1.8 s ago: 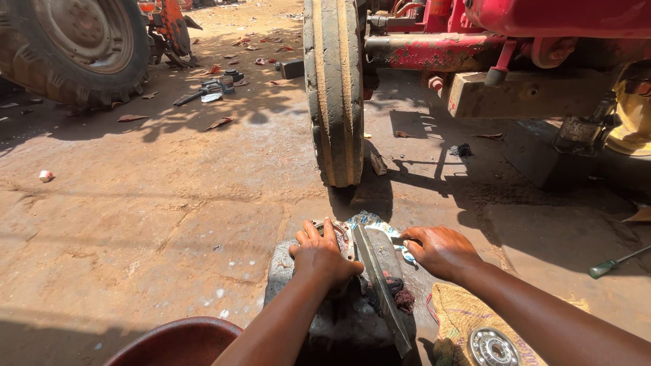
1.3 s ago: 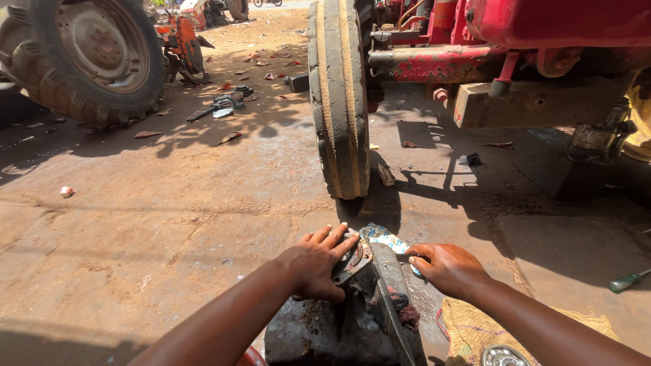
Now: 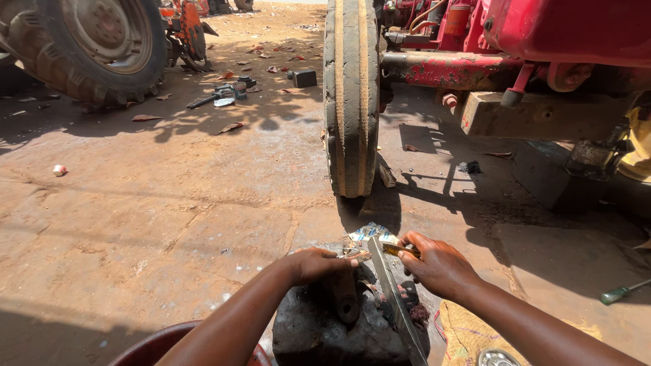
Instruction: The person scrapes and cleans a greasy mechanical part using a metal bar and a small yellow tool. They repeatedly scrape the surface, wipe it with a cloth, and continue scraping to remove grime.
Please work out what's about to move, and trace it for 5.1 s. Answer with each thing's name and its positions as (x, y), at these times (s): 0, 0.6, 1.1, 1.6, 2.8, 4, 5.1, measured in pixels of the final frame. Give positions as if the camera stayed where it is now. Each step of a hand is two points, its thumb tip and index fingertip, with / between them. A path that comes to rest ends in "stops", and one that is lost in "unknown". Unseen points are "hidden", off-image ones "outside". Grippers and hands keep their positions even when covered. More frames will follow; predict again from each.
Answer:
greasy oval metal housing cover: (342, 280) (342, 285) (329, 284) (336, 288) (342, 266) (341, 267) (355, 290)
small yellow scraper blade: (397, 250) (390, 256) (402, 257) (388, 258) (410, 259) (406, 251) hidden
left hand: (352, 266)/(339, 268) (354, 285)/(338, 265) (331, 251)/(305, 266) (355, 272)/(310, 259) (342, 287)/(334, 236) (370, 270)/(325, 234) (357, 235)/(349, 260)
right hand: (402, 256)/(404, 254) (402, 262)/(393, 257) (411, 261)/(404, 255) (394, 260)/(387, 254) (420, 263)/(411, 258) (410, 255)/(410, 253) (365, 252)/(363, 245)

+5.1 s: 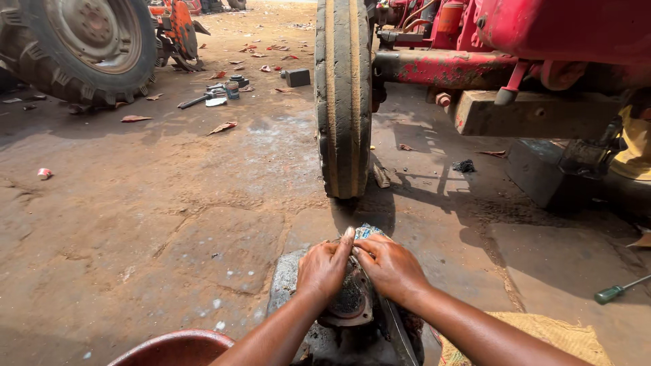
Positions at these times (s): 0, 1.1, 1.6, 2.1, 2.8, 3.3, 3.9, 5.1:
small yellow scraper blade: hidden (288, 213) (287, 213) (336, 222) (368, 258) (366, 254) (314, 223) (343, 252)
long flat metal bar: (395, 323) (404, 242) (390, 277) (412, 264) (438, 266) (410, 247) (411, 266) (386, 296)
left hand: (350, 234)/(342, 259) (288, 215)/(298, 221) (288, 213)/(296, 219) (343, 231)/(343, 237) (366, 268)/(364, 267) (363, 267)/(362, 262) (317, 234)/(313, 234) (313, 273)/(309, 276)
right hand: (358, 250)/(355, 244) (409, 273)/(416, 265) (408, 291)/(394, 271) (392, 268)/(394, 263) (413, 259)/(420, 266) (404, 263)/(388, 221) (404, 277)/(406, 252) (345, 257)/(346, 256)

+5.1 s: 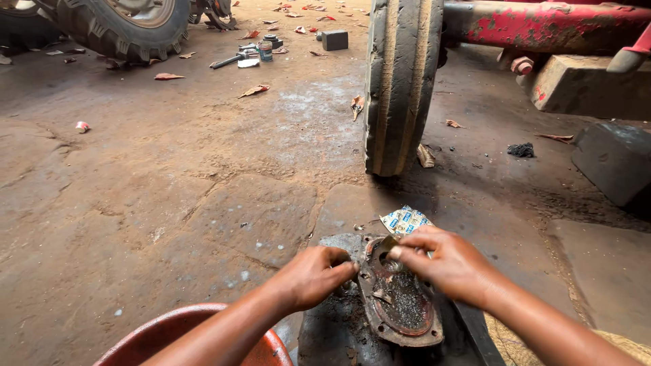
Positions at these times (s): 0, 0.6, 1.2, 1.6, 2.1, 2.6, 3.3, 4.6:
small yellow scraper blade: (395, 243) (380, 259) (466, 231) (450, 264) (422, 263) (424, 274) (433, 271) (435, 274)
left hand: (358, 266)/(350, 267) (358, 257)/(357, 269) (360, 242)/(348, 233) (400, 287)/(413, 267) (396, 275)/(395, 254) (399, 271)/(401, 246) (404, 243)/(390, 240) (406, 246)/(394, 241)
right hand: (398, 250)/(398, 248) (376, 280)/(366, 266) (461, 240)/(453, 229) (464, 277)/(458, 270) (426, 265)/(419, 260) (436, 268)/(429, 270) (442, 273)/(438, 268) (434, 285)/(434, 276)

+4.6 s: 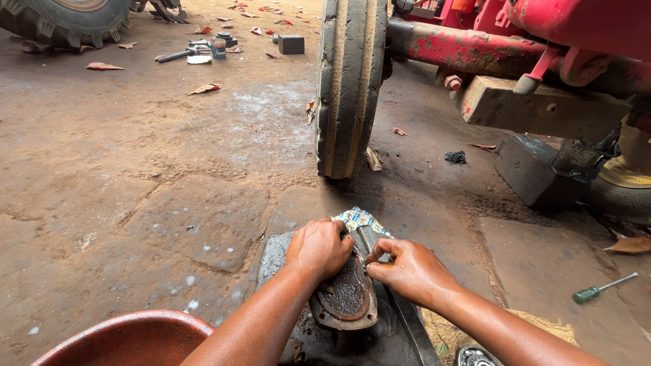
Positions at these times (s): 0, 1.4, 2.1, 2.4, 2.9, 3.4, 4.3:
right hand: (373, 272)/(374, 265) (375, 273)/(378, 264) (360, 265)/(369, 259) (364, 265)/(373, 262) (362, 271)/(374, 268) (361, 270)/(372, 265) (369, 268)/(376, 263)

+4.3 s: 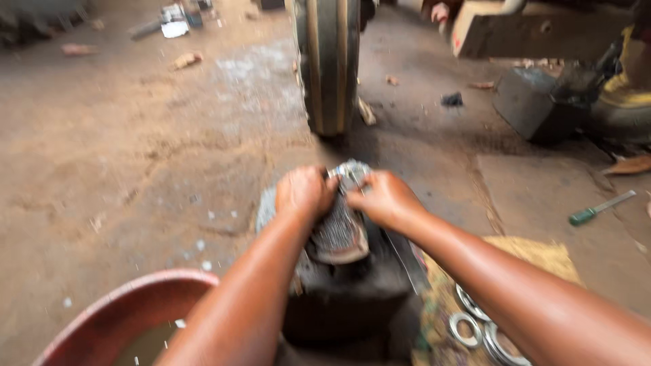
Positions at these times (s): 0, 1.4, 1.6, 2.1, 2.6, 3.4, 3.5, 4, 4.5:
small yellow scraper blade: hidden (379, 197) (377, 196) (368, 189) (361, 183) (369, 196) (370, 197) (373, 199) (384, 193)
right hand: (355, 202)/(363, 197) (367, 200)/(365, 191) (365, 200)/(369, 198) (362, 193)/(364, 193) (360, 193)/(365, 193) (357, 195)/(360, 199) (359, 198)/(361, 200) (365, 198)/(365, 200) (372, 200)/(372, 180)

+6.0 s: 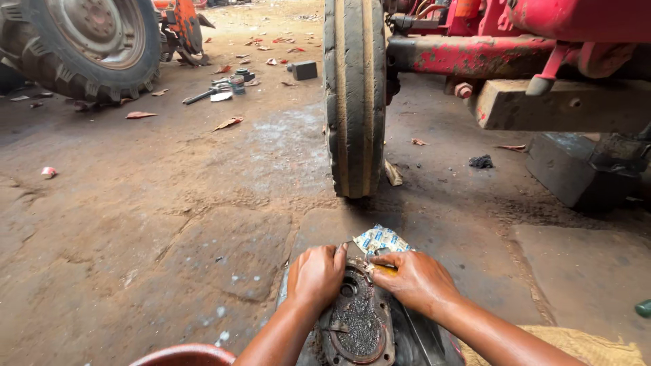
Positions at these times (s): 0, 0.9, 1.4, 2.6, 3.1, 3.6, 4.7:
small yellow scraper blade: (384, 268) (402, 273) (395, 256) hidden hidden hidden hidden
left hand: (344, 247)/(336, 264) (378, 252)/(366, 240) (390, 259)/(393, 252) (351, 260)/(333, 264) (352, 258)/(334, 260) (349, 261)/(333, 265) (356, 253)/(340, 248)
right hand: (376, 277)/(377, 264) (399, 275)/(404, 279) (400, 216)/(388, 233) (382, 241)/(384, 267) (392, 250)/(390, 275) (392, 234)/(392, 254) (397, 253)/(396, 276)

